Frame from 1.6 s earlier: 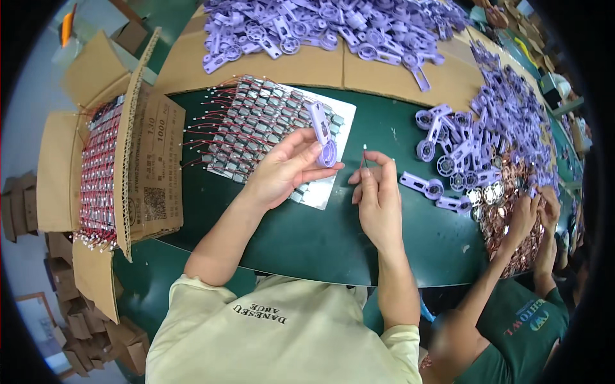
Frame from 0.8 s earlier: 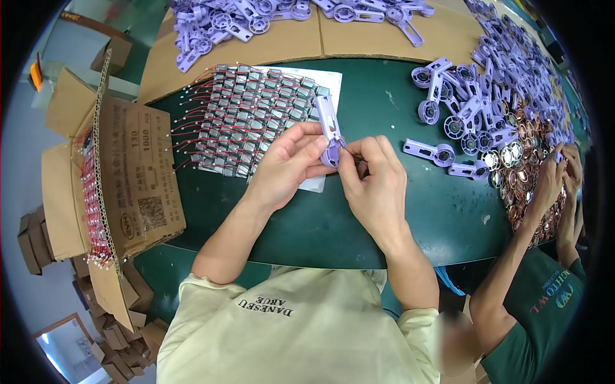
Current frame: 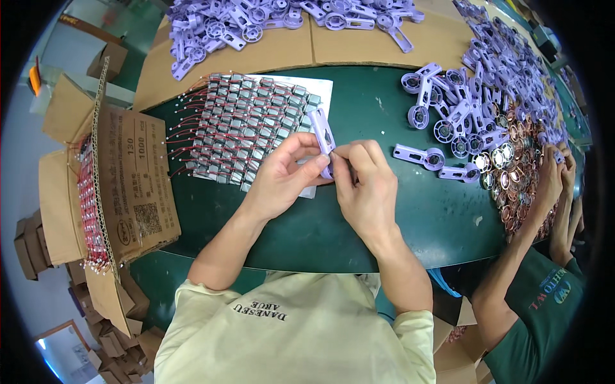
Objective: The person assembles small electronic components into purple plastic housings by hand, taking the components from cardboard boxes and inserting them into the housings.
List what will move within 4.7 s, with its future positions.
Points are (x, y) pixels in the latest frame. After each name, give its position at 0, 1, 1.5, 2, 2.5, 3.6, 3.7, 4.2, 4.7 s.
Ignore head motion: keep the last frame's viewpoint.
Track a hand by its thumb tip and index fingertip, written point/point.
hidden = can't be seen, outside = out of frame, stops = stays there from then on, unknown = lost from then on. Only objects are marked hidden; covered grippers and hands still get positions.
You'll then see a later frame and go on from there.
purple plastic fan housing: (324, 139) (326, 136) (312, 138) (310, 138) (316, 140) (336, 136) (333, 135) (338, 139) (330, 134)
small motor with red wires: (352, 175) (339, 156) (327, 157) (320, 158) (324, 161) (341, 158) (337, 157) (342, 161) (336, 157)
left hand: (323, 157)/(326, 146) (323, 162)/(324, 139) (323, 164)/(323, 138) (323, 166)/(330, 138) (323, 160)/(332, 138) (329, 173)/(328, 148) stops
right hand: (337, 159)/(340, 156) (335, 168)/(341, 148) (330, 171)/(337, 148) (332, 163)/(340, 148) (339, 159)/(342, 144) stops

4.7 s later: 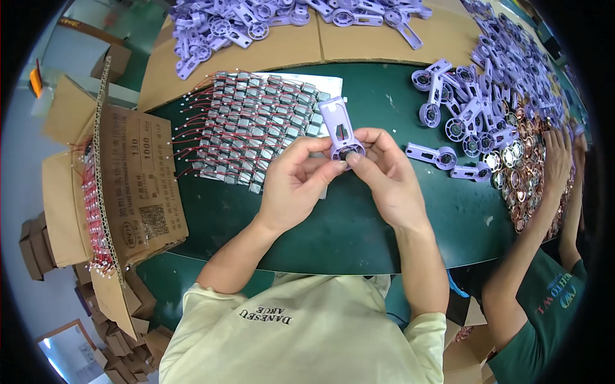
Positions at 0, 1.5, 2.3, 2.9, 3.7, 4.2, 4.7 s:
purple plastic fan housing: (253, 23) hidden (284, 112) (310, 122) (316, 129) (309, 129) (316, 137)
small motor with red wires: hidden hidden (366, 139) (343, 155) (361, 164) (364, 166) (369, 168)
left hand: (338, 168)/(335, 143) (283, 37)/(256, 28) (290, 117)/(297, 108) (303, 136)/(313, 127) (320, 151)/(320, 128) (323, 155)/(318, 128) (332, 167)/(326, 137)
right hand: (352, 154)/(351, 140) (317, 96)/(326, 90) (366, 110)/(360, 116) (352, 144)/(353, 138) (337, 149)/(343, 150) (338, 152)/(341, 146) (342, 156)/(344, 152)

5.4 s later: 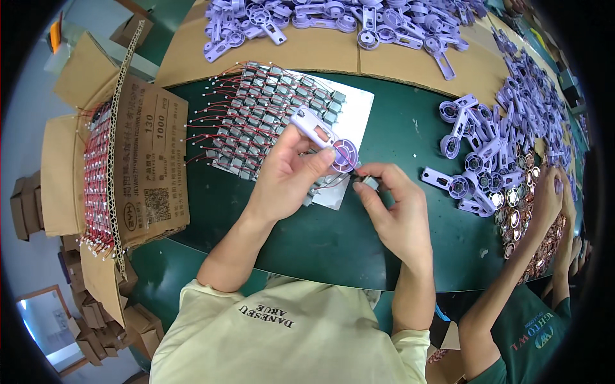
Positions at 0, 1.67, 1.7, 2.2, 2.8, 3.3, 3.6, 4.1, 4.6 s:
purple plastic fan housing: (325, 139) (344, 144) (341, 144) (357, 145) (365, 151) (353, 148) (420, 128) (456, 160) (456, 160)
small motor with red wires: (369, 183) (348, 164) (347, 166) (360, 169) (373, 175) (365, 174) hidden hidden hidden
purple plastic fan housing: (368, 30) (368, 30) (368, 30) (368, 30) (368, 30) (368, 30) (368, 30) (368, 26) (348, 43)
small motor with red wires: hidden hidden hidden hidden hidden (331, 189) (331, 189) (361, 161) (364, 174)
left hand: (328, 152)/(325, 134) (351, 173)/(354, 148) (351, 173)/(353, 146) (352, 178)/(359, 153) (357, 186)/(360, 165) (363, 183)/(355, 170) (361, 138)/(361, 114) (372, 35)/(351, 26) (348, 58)/(351, 60)
right hand: (362, 188)/(366, 172) (369, 176)/(376, 159) (374, 173)/(380, 156) (374, 171)/(373, 158) (371, 174)/(376, 162) (365, 176)/(370, 163) (427, 157)/(434, 148) (354, 177)/(350, 158) (351, 180)/(366, 165)

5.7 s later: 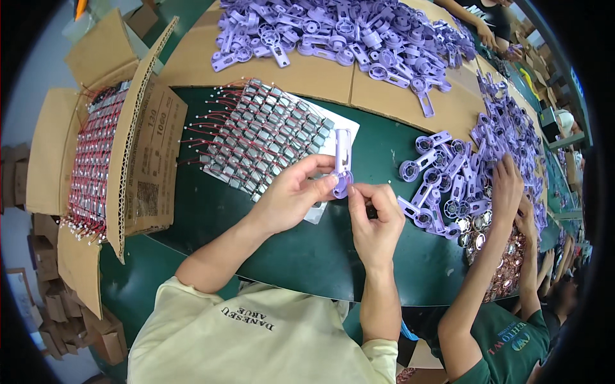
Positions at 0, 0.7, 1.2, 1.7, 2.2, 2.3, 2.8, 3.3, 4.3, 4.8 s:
purple plastic fan housing: (343, 164) (342, 169) (341, 170) (323, 151) (347, 172) (347, 170) (324, 165) (325, 167) (352, 174) (348, 169)
small motor with red wires: (370, 210) (371, 210) (369, 210) (349, 190) (352, 190) (350, 189) (332, 185) (333, 189) (356, 193) (355, 189)
left hand: (335, 178)/(343, 163) (339, 189)/(342, 170) (340, 193)/(343, 174) (323, 166)/(321, 147) (336, 195)/(341, 182) (334, 195)/(339, 181) (333, 193)/(339, 170) (332, 197)/(344, 173) (338, 200)/(340, 183) (338, 196)/(339, 180)
right hand: (352, 192)/(356, 190) (351, 190)/(356, 190) (349, 191)/(355, 191) (343, 200)/(350, 187) (342, 199)/(355, 185) (346, 196)/(358, 184) (344, 197)/(350, 180) (342, 198)/(351, 183) (351, 189)/(354, 177) (351, 189)/(354, 176)

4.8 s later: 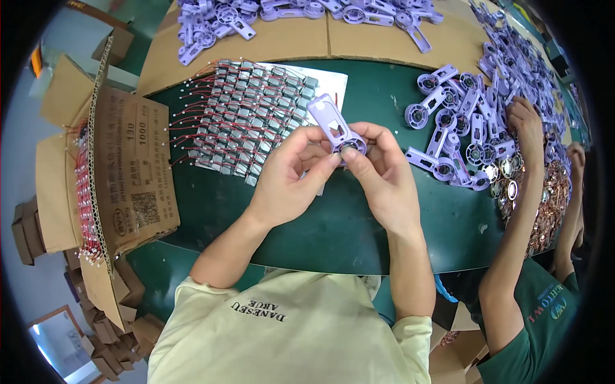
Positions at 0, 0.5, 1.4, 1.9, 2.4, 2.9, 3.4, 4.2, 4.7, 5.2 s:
purple plastic fan housing: (335, 127) (404, 99) hidden hidden hidden hidden hidden hidden hidden hidden
purple plastic fan housing: hidden hidden (281, 74) (321, 126) (332, 133) (334, 135) (313, 116) (338, 122) (321, 124) (308, 119)
small motor with red wires: hidden hidden (361, 153) (355, 171) (375, 174) (370, 172) (346, 162) (347, 146) (329, 148) (320, 141)
left hand: (335, 160)/(333, 141) (336, 115)/(331, 90) (293, 84)/(298, 70) (312, 131)/(325, 126) (316, 138)/(332, 133) (328, 152)/(331, 136) (317, 143)/(312, 124) (330, 157)/(335, 139) (330, 156)/(334, 128) (324, 151)/(324, 122)
right hand: (347, 149)/(349, 133) (405, 126)/(413, 112) (358, 146)/(354, 144) (349, 153)/(347, 147) (353, 151)/(363, 150) (345, 155)/(355, 153) (339, 173)/(342, 151) (347, 160)/(357, 147) (340, 160)/(344, 145) (339, 162)/(333, 149)

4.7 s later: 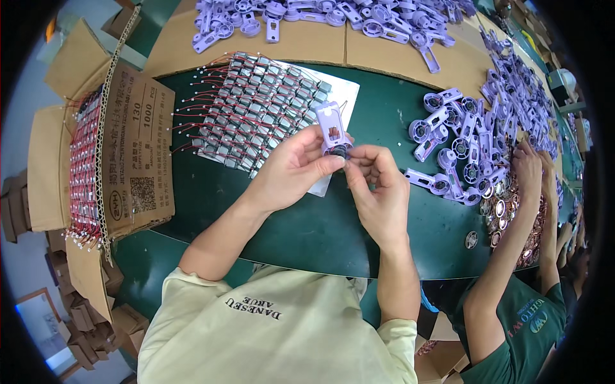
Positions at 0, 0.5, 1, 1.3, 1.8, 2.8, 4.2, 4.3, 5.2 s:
purple plastic fan housing: (332, 130) (321, 123) (331, 136) (344, 137) (348, 140) (473, 144) hidden hidden hidden
small motor with red wires: (338, 153) (330, 145) (337, 160) (350, 159) (353, 161) hidden hidden hidden hidden
purple plastic fan housing: (273, 24) (273, 24) (273, 24) (273, 24) (273, 24) hidden (310, 94) (301, 113) (329, 127)
left hand: (340, 160)/(344, 135) (333, 155)/(335, 127) (340, 166)/(349, 145) (338, 167)/(346, 140) (341, 177)/(347, 148) (294, 28)/(277, 21) (326, 126)/(322, 99) (328, 131)/(321, 114) (325, 140)/(332, 119)
right hand: (347, 165)/(352, 152) (347, 167)/(343, 154) (352, 161)/(355, 150) (359, 157)/(358, 146) (352, 158)/(353, 150) (460, 145)/(483, 140) (367, 139)/(361, 138) (362, 145)/(359, 141) (348, 154)/(356, 155)

